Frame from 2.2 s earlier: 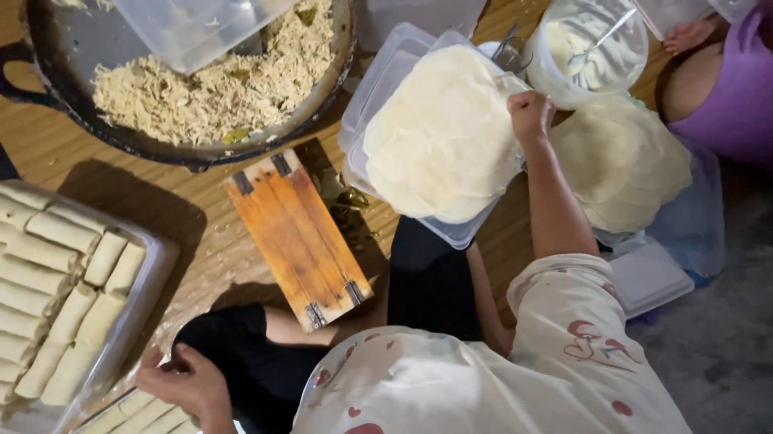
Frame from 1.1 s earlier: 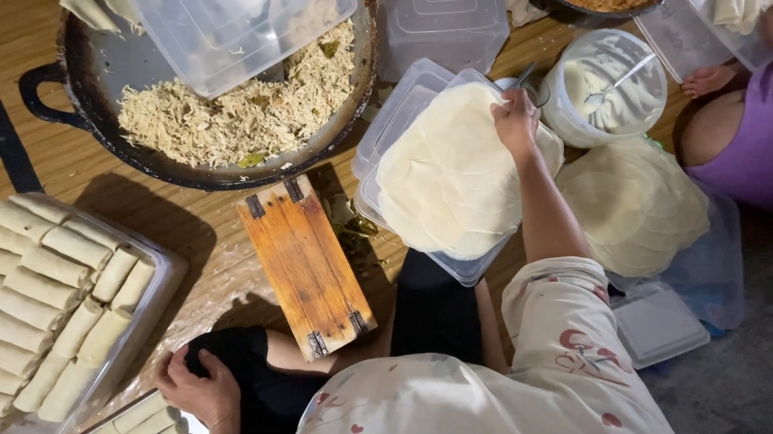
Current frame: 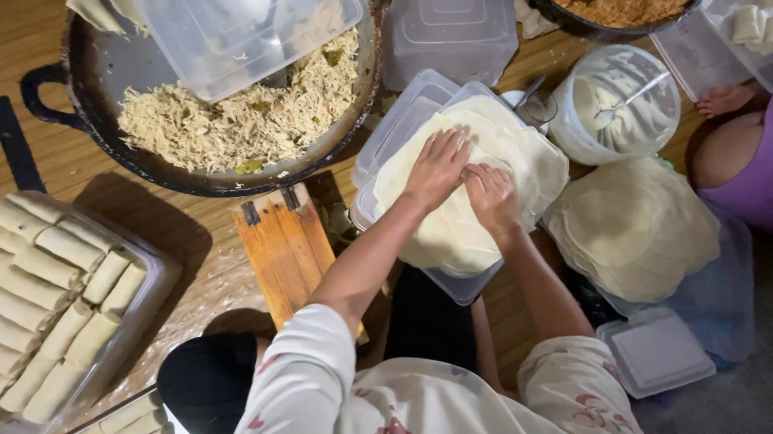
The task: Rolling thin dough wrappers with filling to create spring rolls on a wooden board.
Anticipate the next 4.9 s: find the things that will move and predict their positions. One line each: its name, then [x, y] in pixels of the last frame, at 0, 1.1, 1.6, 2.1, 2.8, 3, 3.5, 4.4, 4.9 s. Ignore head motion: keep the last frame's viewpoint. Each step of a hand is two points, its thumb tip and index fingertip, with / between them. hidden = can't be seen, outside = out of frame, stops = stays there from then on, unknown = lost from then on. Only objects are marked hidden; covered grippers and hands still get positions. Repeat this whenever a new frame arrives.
thin round dough wrapper: [483, 157] [353, 401] outside outside [245, 402] [231, 342] [255, 304] [239, 325] [239, 325]
left hand: [463, 168]/[468, 141] [321, 341]/[334, 327] [327, 353]/[323, 344] [269, 377]/[269, 361] [268, 336]/[270, 337] [247, 290]/[247, 263] [275, 302]/[281, 279] [299, 338]/[268, 306] [272, 325]/[249, 315]
right hand: [463, 170]/[465, 172] [398, 281]/[387, 301] [316, 321]/[326, 333] [322, 372]/[330, 350] [331, 316]/[322, 305] [326, 266]/[309, 257] [333, 280]/[317, 275] [311, 163]/[289, 159] [310, 165]/[290, 153]

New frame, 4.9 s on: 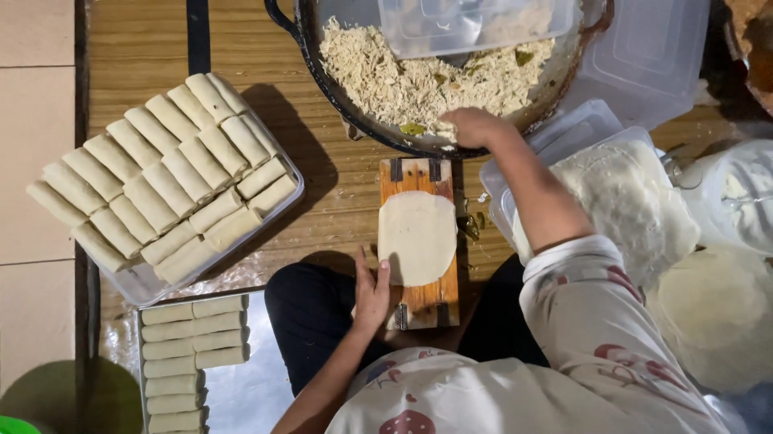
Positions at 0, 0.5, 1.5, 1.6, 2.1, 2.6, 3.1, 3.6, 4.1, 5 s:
pinch of shredded filling: hidden [459, 115] [402, 248] [401, 245] [405, 239] [401, 240] [401, 241] [401, 240] [403, 245] [404, 234]
left hand: [386, 260]/[358, 246] [387, 267]/[367, 256] [388, 273]/[367, 249] [389, 274]/[376, 251] [403, 256]/[398, 247] [402, 262]/[401, 257] [393, 252]/[393, 245] [390, 250]/[389, 244] [394, 245]/[393, 243] [414, 252]/[411, 245]
right hand: [463, 136]/[444, 120] [458, 125]/[450, 112] [414, 247]/[398, 236] [414, 251]/[399, 231] [425, 238]/[419, 236] [424, 251]/[422, 246] [419, 250]/[420, 246] [415, 244]/[416, 244] [416, 244]/[415, 240] [430, 243]/[422, 240]

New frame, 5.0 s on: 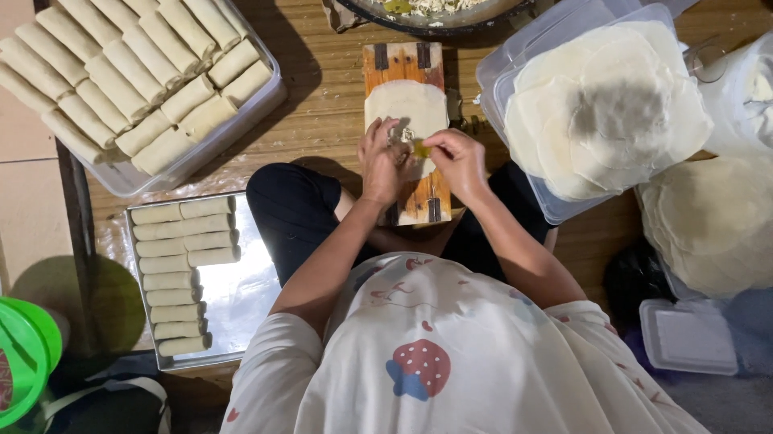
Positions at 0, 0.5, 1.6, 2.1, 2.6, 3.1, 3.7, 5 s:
pinch of shredded filling: [405, 141] [409, 151] [405, 159] [403, 160] [395, 162] [399, 159] [405, 159] [406, 156]
left hand: [416, 161]/[413, 153] [400, 159]/[395, 151] [398, 181]/[398, 144] [392, 172]/[395, 153] [381, 165]/[376, 161] [398, 166]/[391, 160] [379, 170]/[381, 170] [399, 179]/[394, 162]
right hand: [434, 149]/[425, 144] [451, 157]/[454, 153] [420, 159]/[415, 141] [405, 176]/[399, 152] [404, 164]/[403, 165] [403, 158]/[407, 158] [467, 50]/[476, 20] [419, 168]/[418, 166]

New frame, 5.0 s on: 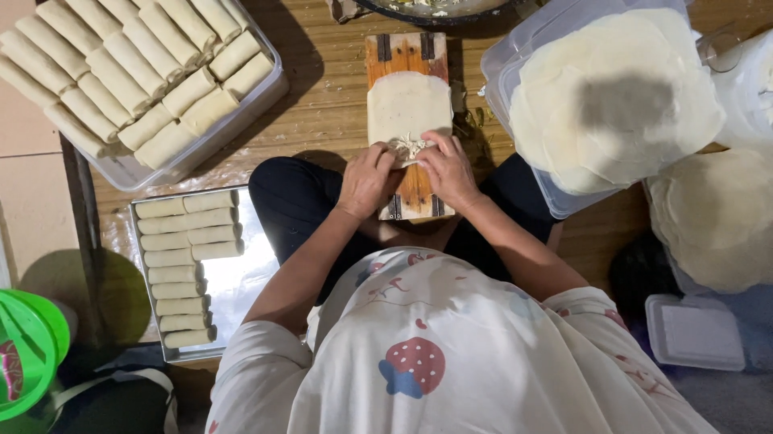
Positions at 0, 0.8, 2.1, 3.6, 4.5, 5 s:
thin round dough wrapper: [409, 119] [410, 112] [389, 110] [385, 112] stops
left hand: [400, 173]/[395, 156] [385, 140]/[392, 123] [409, 189]/[411, 135] [364, 149]/[360, 151] [382, 151]/[382, 144] [387, 156]/[384, 141]
right hand: [420, 161]/[419, 159] [422, 141]/[420, 125] [413, 200]/[438, 173] [370, 150]/[369, 150] [386, 114]/[390, 93] [383, 114]/[388, 104]

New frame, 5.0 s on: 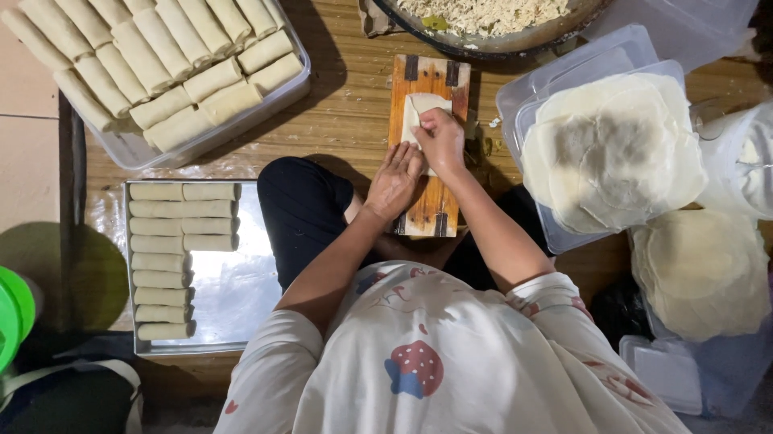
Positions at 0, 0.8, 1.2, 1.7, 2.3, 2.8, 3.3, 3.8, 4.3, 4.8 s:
thin round dough wrapper: [419, 133] [428, 129] [427, 130] [427, 132] [433, 128] [439, 130] [443, 128] [449, 122] [448, 116] [450, 112]
left hand: [416, 171]/[416, 156] [416, 166]/[416, 157] [423, 157]/[423, 153] [420, 170]/[425, 162] [423, 171]/[428, 156] [432, 165]/[430, 162] [430, 158]/[427, 152] [438, 161]/[444, 138] [437, 119]/[432, 111] [440, 128]/[442, 98]
right hand: [415, 130]/[421, 121] [437, 141]/[437, 137] [427, 121]/[427, 122] [428, 123]/[431, 124] [452, 160]/[456, 150] [445, 176]/[449, 173] [454, 160]/[450, 158] [452, 157]/[456, 138] [462, 127]/[464, 121] [461, 131]/[465, 112]

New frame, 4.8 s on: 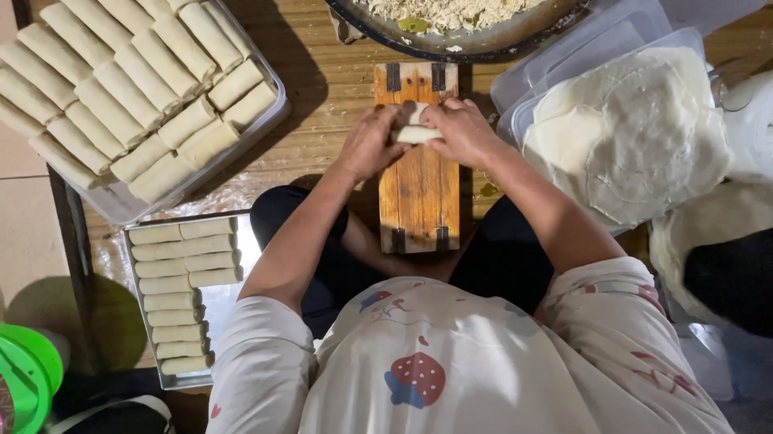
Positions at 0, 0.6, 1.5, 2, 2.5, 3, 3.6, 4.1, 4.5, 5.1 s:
thin round dough wrapper: [415, 128] [418, 121] [405, 177] [389, 185] [301, 237] [184, 332] [181, 317] hidden hidden hidden
left hand: [407, 147]/[404, 116] [405, 147]/[406, 111] [392, 195]/[387, 153] [363, 152]/[359, 135] [296, 243]/[288, 232] [171, 338]/[179, 339] [172, 319]/[171, 328] [222, 315]/[185, 322] [238, 282]/[207, 285] [296, 233]/[263, 216]
right hand: [430, 145]/[432, 126] [422, 146]/[424, 113] [401, 197]/[421, 151] [393, 197]/[390, 178] [303, 233]/[302, 227] [243, 301]/[235, 281] [302, 279]/[294, 264] [380, 260]/[375, 254] [660, 163]/[657, 161] [644, 106]/[645, 108]

